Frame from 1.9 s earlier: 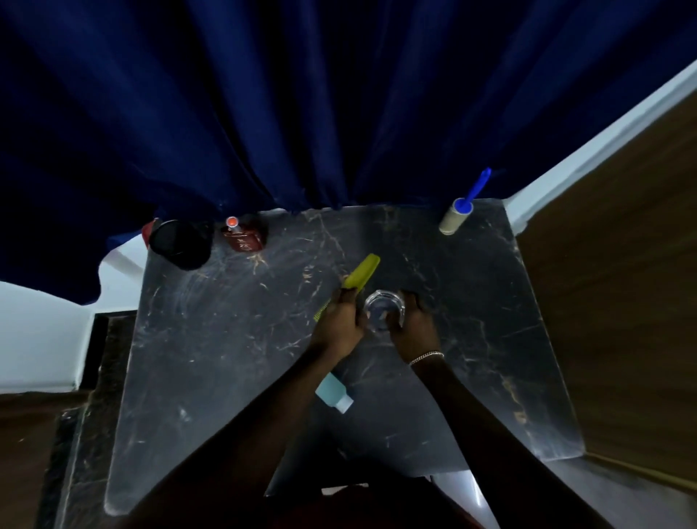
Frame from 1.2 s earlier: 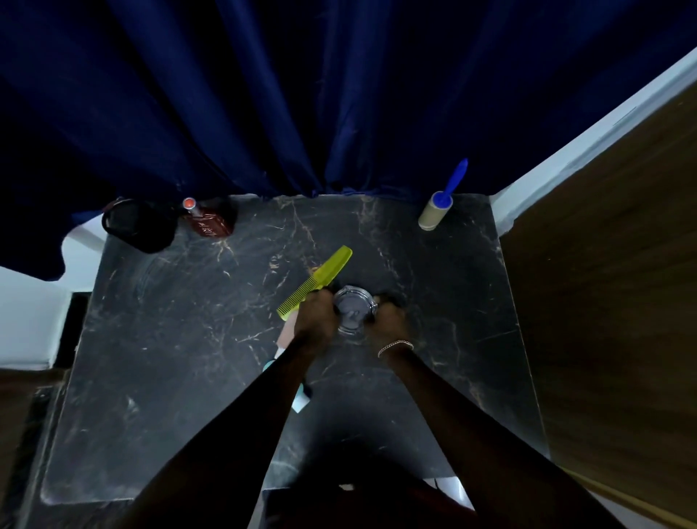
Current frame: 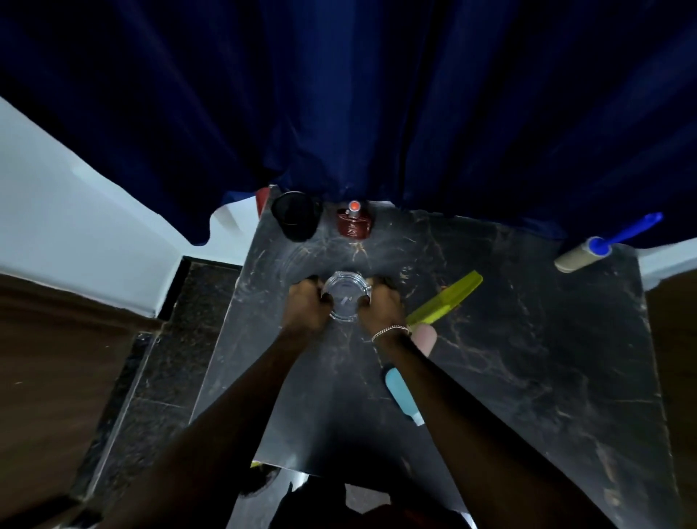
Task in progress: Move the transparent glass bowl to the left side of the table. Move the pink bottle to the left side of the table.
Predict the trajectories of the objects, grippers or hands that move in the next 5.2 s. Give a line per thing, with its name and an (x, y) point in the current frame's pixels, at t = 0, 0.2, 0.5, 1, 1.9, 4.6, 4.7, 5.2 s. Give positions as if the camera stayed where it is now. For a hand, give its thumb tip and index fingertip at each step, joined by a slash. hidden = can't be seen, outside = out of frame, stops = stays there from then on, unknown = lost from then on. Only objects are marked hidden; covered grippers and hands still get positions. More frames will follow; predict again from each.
transparent glass bowl: (345, 297) (318, 285) (293, 272) (284, 269) stops
pink squeeze bottle: (424, 340) (424, 340) (424, 340) (424, 340) (424, 340) (353, 270) (348, 262) (343, 257)
left hand: (324, 299)/(324, 298) (300, 291)/(297, 287) (277, 281)/(275, 280) (265, 276)/(262, 272) (266, 272)/(253, 277) (345, 287)/(345, 273) (337, 282)/(340, 264) (336, 285)/(336, 254)
right hand: (366, 301)/(365, 287) (337, 287)/(339, 276) (308, 272)/(314, 264) (299, 268)/(305, 258) (299, 262)/(306, 254) (360, 280)/(362, 271) (357, 274)/(359, 265) (351, 271)/(351, 267)

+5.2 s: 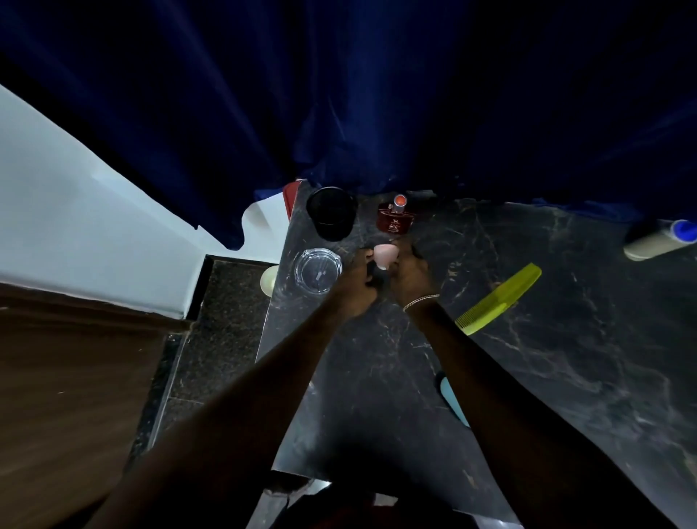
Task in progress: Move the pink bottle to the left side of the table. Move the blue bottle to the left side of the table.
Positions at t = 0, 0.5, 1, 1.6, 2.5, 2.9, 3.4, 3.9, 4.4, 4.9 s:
light blue squeeze bottle: (452, 400) (452, 400) (452, 400) (462, 402) (443, 386) (399, 342) (373, 305) stops
left hand: (378, 288)/(376, 253) (365, 296)/(360, 258) (398, 351)/(389, 328) (459, 401)/(448, 392) (441, 394)/(435, 386) (395, 355)/(390, 344) (369, 314)/(366, 301) (370, 308)/(368, 295) (371, 316)/(370, 291) (368, 333)/(355, 315)
right hand: (392, 272)/(391, 267) (401, 271)/(402, 242) (441, 333)/(440, 317) (474, 394)/(486, 379) (455, 392)/(458, 384) (405, 357)/(412, 349) (378, 316)/(384, 301) (382, 314)/(393, 285) (383, 316)/(389, 287) (394, 329)/(405, 300)

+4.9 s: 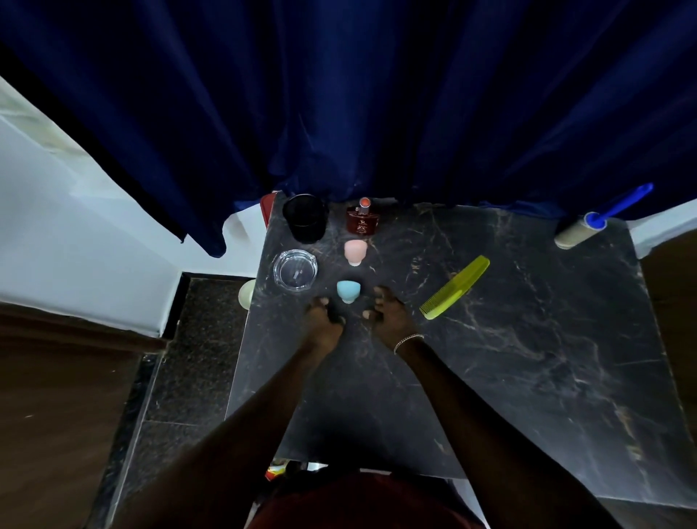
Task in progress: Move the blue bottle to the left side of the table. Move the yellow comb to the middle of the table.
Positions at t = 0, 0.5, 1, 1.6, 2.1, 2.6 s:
yellow comb: (455, 287) (455, 287) (460, 285) (440, 277) (398, 261) (397, 260)
left hand: (343, 322)/(331, 308) (412, 324)/(404, 321) (439, 317)/(429, 296) (424, 313)/(418, 289) (399, 300)/(384, 285) (399, 299)/(386, 280)
right hand: (366, 315)/(374, 290) (433, 315)/(439, 298) (473, 288)/(478, 278) (445, 291)/(451, 259) (408, 275)/(402, 243) (408, 271)/(402, 237)

